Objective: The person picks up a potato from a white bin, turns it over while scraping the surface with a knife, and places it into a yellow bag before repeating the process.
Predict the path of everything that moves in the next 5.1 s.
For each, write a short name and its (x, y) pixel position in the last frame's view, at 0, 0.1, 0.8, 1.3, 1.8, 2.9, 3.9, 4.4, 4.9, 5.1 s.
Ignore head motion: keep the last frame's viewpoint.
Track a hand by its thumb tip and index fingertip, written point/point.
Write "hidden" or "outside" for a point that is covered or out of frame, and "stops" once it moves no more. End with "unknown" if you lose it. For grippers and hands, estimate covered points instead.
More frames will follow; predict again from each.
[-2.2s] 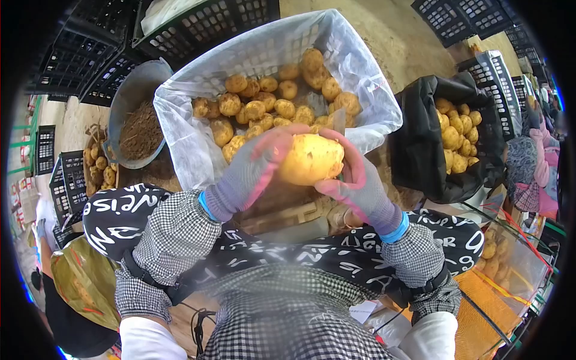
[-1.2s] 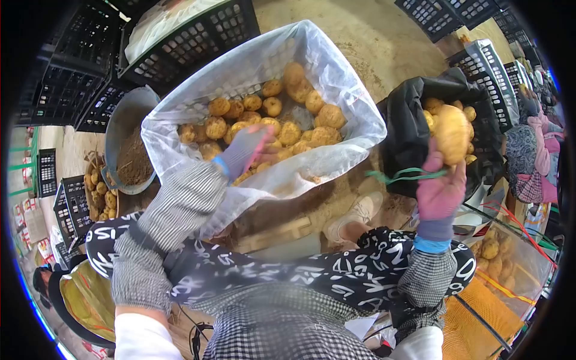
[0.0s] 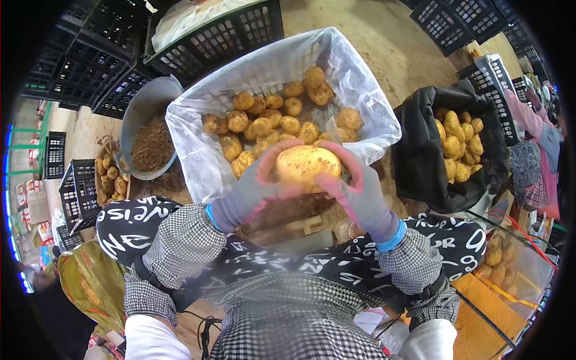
knife with green cord: (334, 135) (332, 137) (333, 132) (358, 124) (305, 165) (347, 140) (320, 155) (315, 158) (316, 156) (324, 151)
large oval dirt-speckled potato: (308, 168) (307, 171) (307, 168) (308, 169) (298, 164) (298, 161) (302, 168) stops
left hand: (303, 189)/(302, 142) (303, 190)/(302, 144) (308, 197)/(295, 135) (312, 201)/(301, 147) (310, 192)/(290, 144) (296, 185)/(289, 139) (307, 193)/(294, 147) (303, 192)/(292, 150) (309, 189)/(294, 153) (312, 190)/(289, 152)
right hand: (320, 180)/(323, 145) (327, 168)/(323, 149) (315, 178)/(320, 145) (353, 152)/(356, 123) (323, 182)/(319, 153) (353, 158)/(349, 129) (329, 177)/(331, 148) (318, 181)/(321, 149) (320, 176)/(325, 147) (327, 173)/(332, 145)

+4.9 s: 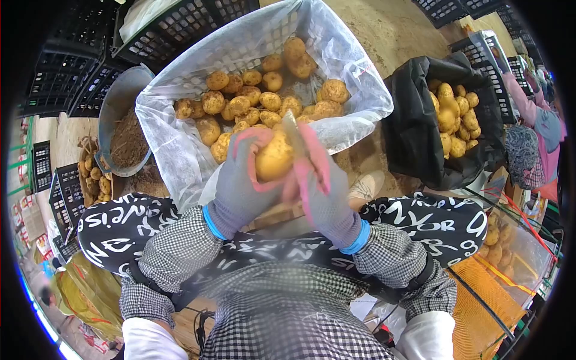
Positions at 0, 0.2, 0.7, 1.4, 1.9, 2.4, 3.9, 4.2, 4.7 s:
knife with green cord: (295, 137) (304, 130) (285, 142) (305, 119) (322, 101) (330, 100) (445, 138) (429, 95) (394, 97)
large oval dirt-speckled potato: (275, 156) (278, 152) (274, 164) (289, 162) (285, 145) (288, 151) (463, 113) hidden hidden
small mud-spotted potato: (272, 81) (272, 81) (272, 81) (272, 81) (272, 81) (272, 81) (272, 81) (280, 78) (326, 123)
left hand: (290, 175)/(268, 135) (294, 176)/(262, 135) (296, 179)/(265, 140) (299, 194)/(288, 131) (287, 184)/(271, 120) (292, 192)/(273, 115) (276, 90)/(262, 73) (287, 87)/(274, 73) (326, 154)/(337, 92)
right hand: (301, 161)/(305, 126) (309, 157)/(313, 122) (291, 172)/(298, 132) (329, 131)/(278, 141) (305, 169)/(306, 108) (298, 184)/(303, 112) (476, 141)/(463, 122) (446, 111)/(429, 97) (359, 125)/(317, 115)

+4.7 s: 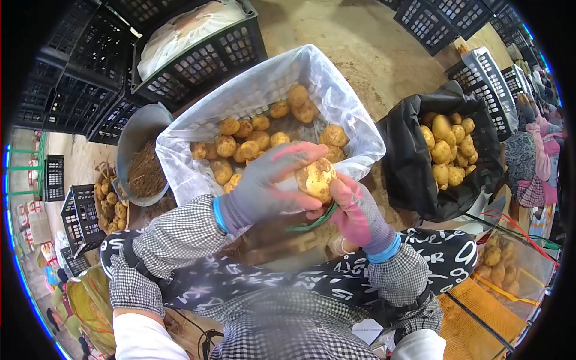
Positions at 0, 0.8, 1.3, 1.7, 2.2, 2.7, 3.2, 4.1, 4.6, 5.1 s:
knife with green cord: (378, 148) (302, 168) (303, 175) (315, 173) (308, 177) (301, 181) (293, 186) (300, 181) (325, 171) (371, 178)
small mud-spotted potato: (316, 179) (280, 206) (286, 208) (290, 208) (363, 157) (342, 167) (295, 217) (291, 216) (289, 203) (452, 144)
small yellow potato: (260, 122) (260, 122) (260, 122) (260, 122) (264, 126) (271, 133) (269, 165) (267, 228) (260, 218) (276, 211)
left hand: (315, 205)/(322, 155) (276, 207)/(272, 179) (287, 208)/(285, 191) (286, 191)/(284, 176) (271, 124)/(263, 121) (263, 112)/(283, 117) (285, 227)/(289, 192) (290, 242)/(285, 199) (283, 225)/(276, 182) (273, 195)/(284, 180)
right hand: (339, 182)/(310, 171) (283, 228)/(288, 183) (288, 224)/(285, 193) (291, 223)/(299, 189) (384, 152)/(357, 141) (367, 156)/(340, 149) (311, 204)/(287, 198) (288, 215)/(292, 194) (293, 227)/(297, 184) (396, 181)/(387, 160)

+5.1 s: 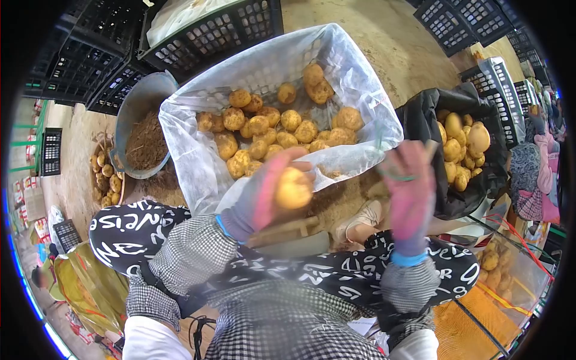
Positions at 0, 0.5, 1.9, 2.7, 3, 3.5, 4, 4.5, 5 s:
knife with green cord: (396, 162) (392, 129) hidden (331, 144) (332, 138) (333, 137) (330, 137) (334, 135) (313, 135)
small yellow potato: (293, 188) (410, 144) hidden hidden hidden hidden hidden hidden hidden
round potato with mud patch: (287, 94) (289, 91) (399, 177) (301, 187) (299, 182) (306, 172) (301, 173) (299, 168) (307, 167)
left hand: (293, 168)/(304, 155) (296, 106)/(291, 94) (401, 155)/(416, 158) (298, 204)/(298, 156) (289, 169)/(302, 159) (307, 193)/(303, 140) (299, 176)/(301, 145) (305, 191)/(297, 139) (298, 185)/(303, 140)
right hand: (423, 168)/(412, 146) (426, 148)/(399, 135) unknown

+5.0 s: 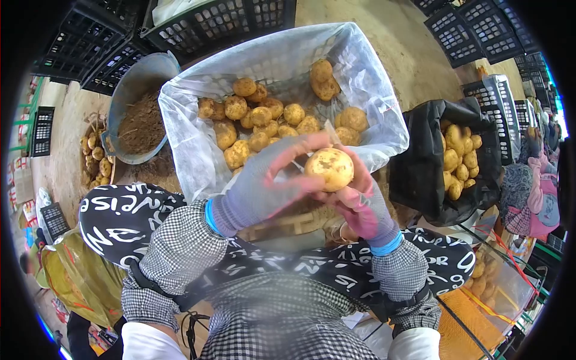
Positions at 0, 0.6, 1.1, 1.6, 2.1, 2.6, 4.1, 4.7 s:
knife with green cord: (334, 137) (388, 135) (405, 137) (419, 139) (389, 143) (349, 149) (333, 157) (338, 158)
round potato with mud patch: (328, 170) (323, 172) (471, 161) hidden hidden hidden hidden hidden
round rough muddy potato: (293, 113) (293, 113) (293, 113) (325, 112) (342, 193) (316, 187) (312, 192) (317, 192)
left hand: (321, 189)/(327, 142) (322, 197)/(328, 151) (281, 124)/(287, 102) (327, 125)/(327, 99) (339, 181)/(344, 148) (324, 203)/(319, 153) (296, 184)/(302, 169) (305, 179)/(317, 173)
right hand: (350, 189)/(333, 147) (379, 169)/(374, 142) (475, 182)/(464, 158) (420, 164)/(411, 146) (371, 203)/(335, 162) (314, 213)/(329, 155) (316, 199)/(323, 168) (334, 181)/(321, 176)

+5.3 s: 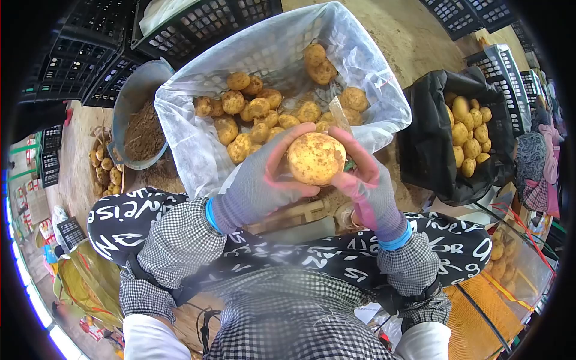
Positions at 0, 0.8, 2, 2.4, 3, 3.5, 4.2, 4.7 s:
knife with green cord: (339, 117) (347, 120) hidden hidden hidden (309, 111) hidden hidden
round rough muddy potato: (316, 159) (317, 162) (513, 288) hidden hidden hidden hidden hidden
large plump speckled potato: (353, 100) (353, 100) (356, 98) (333, 82) (334, 157) (294, 156) (317, 155) (446, 130)
left hand: (316, 194)/(313, 127) (317, 193)/(310, 131) (372, 114)/(367, 97) (348, 78)/(354, 86) (323, 178)/(347, 122) (249, 128)/(286, 120) (276, 157)/(294, 138) (254, 84)/(254, 62)
right hand: (345, 174)/(337, 132) (319, 189)/(331, 136) (514, 315)/(527, 280) unknown

